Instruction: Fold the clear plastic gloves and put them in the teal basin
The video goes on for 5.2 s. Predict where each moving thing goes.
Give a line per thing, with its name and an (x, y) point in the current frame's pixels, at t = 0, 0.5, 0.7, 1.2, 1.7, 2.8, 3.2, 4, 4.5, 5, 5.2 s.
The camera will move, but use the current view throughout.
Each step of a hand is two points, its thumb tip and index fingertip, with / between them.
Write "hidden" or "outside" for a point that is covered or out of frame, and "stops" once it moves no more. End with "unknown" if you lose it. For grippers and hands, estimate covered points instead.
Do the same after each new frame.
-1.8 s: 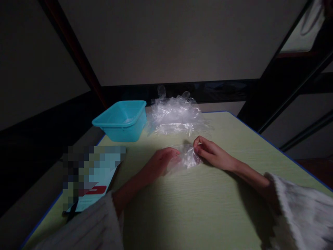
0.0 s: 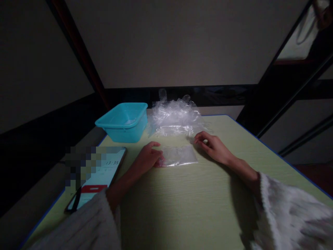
left hand: (162, 153)/(162, 146) (162, 152)/(161, 147) (162, 152)/(162, 147) (161, 153)/(162, 147) (161, 153)/(161, 146) (160, 152)/(162, 145) (186, 170)/(181, 153) (185, 173)/(180, 154) (185, 172)/(180, 154) (194, 175)/(185, 151) (199, 176)/(188, 153)
right hand: (198, 142)/(194, 141) (192, 144)/(189, 138) (190, 144)/(189, 136) (190, 144)/(190, 135) (192, 144)/(189, 136) (185, 176)/(177, 151) (184, 176)/(177, 150) (196, 175)/(185, 149) (188, 157)/(180, 145) (187, 164)/(181, 149) (186, 164)/(180, 150)

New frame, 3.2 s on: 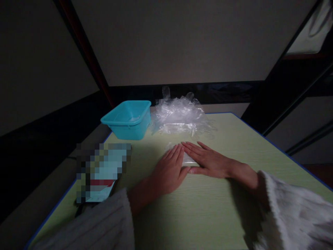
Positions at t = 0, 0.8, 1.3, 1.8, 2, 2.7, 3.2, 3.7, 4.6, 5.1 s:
left hand: (190, 167)/(184, 150) (189, 169)/(183, 151) (189, 169)/(183, 151) (198, 172)/(188, 148) (203, 173)/(191, 151) (186, 163)/(175, 147) (183, 164)/(175, 147) (181, 166)/(172, 147) (185, 170)/(179, 150) (179, 168)/(176, 150)
right hand: (188, 173)/(180, 148) (199, 172)/(189, 146) (192, 154)/(183, 142) (190, 161)/(184, 146) (190, 161)/(184, 147) (190, 161)/(184, 146) (190, 161)/(184, 145) (192, 163)/(187, 145) (200, 160)/(192, 161) (199, 161)/(196, 163)

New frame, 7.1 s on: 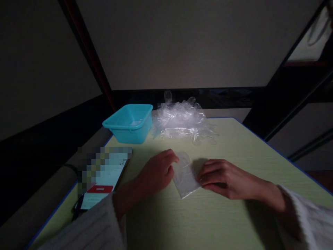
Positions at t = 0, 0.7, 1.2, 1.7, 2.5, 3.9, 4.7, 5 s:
clear plastic glove: (185, 174) (184, 171) (184, 170) (184, 170) (183, 169) (183, 168) (184, 170) (187, 165)
left hand: (168, 167)/(178, 165) (188, 199)/(185, 193) (189, 195)/(187, 193) (190, 196)/(187, 193) (188, 191)/(188, 192) (188, 195)/(188, 191) (166, 173)/(178, 172) (175, 175)/(179, 173)
right hand: (203, 188)/(201, 192) (201, 184)/(204, 192) (204, 184)/(202, 191) (199, 184)/(204, 192) (202, 182)/(200, 187) (196, 180)/(189, 177) (198, 179)/(196, 184) (195, 164)/(202, 175)

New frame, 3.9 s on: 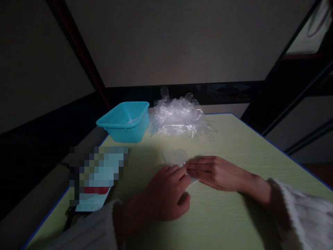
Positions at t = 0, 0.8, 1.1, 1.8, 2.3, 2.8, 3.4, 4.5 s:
clear plastic glove: (181, 166) (182, 168) (184, 163) (181, 158) stops
left hand: (186, 193)/(186, 189) (164, 172)/(176, 170) (173, 173)/(177, 171) (170, 164)/(171, 157) (167, 161)/(165, 147) (164, 160)/(163, 149) (163, 157)/(165, 151) (179, 174)/(178, 156)
right hand: (194, 178)/(187, 174) (196, 177)/(194, 181) (192, 162)/(200, 172) (187, 158)/(193, 160) (187, 154)/(184, 147) (186, 152)/(183, 145) (175, 191)/(169, 159) (176, 184)/(175, 154)

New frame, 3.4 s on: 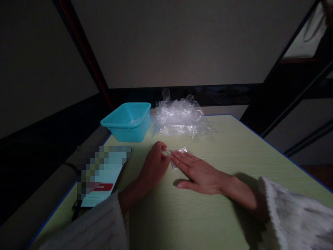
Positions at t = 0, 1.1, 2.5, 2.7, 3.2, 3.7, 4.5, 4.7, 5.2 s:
left hand: (164, 156)/(166, 150) (180, 172)/(179, 155) (184, 177)/(181, 156) (183, 180)/(177, 157) (180, 173)/(179, 154) (180, 172)/(179, 156) (175, 163)/(179, 155) (176, 158)/(178, 161) (179, 156)/(177, 153)
right hand: (176, 189)/(170, 158) (177, 181)/(176, 153) (184, 186)/(180, 155) (185, 187)/(181, 156) (185, 171)/(182, 161) (188, 161)/(184, 161) (190, 152)/(187, 155) (190, 150)/(190, 153) (191, 149)/(189, 149)

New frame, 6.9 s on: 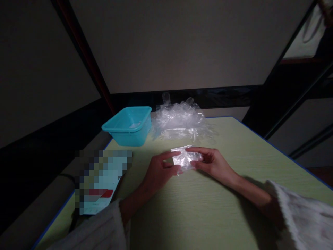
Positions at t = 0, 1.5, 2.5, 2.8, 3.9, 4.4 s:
clear plastic glove: (186, 160) (189, 155) (186, 158) (187, 158) (193, 152) (213, 123)
teal plastic basin: (129, 126) (129, 126) (129, 126) (129, 124) (135, 112) (179, 127)
left hand: (181, 167)/(182, 154) (171, 151)/(167, 144) (135, 136)/(126, 132) (135, 136)/(128, 132) (135, 130)/(132, 134) (168, 145)/(168, 141)
right hand: (190, 165)/(183, 152) (192, 158)/(187, 146) (190, 159)/(185, 147) (189, 159)/(184, 148) (195, 152)/(190, 140) (217, 126)/(212, 109)

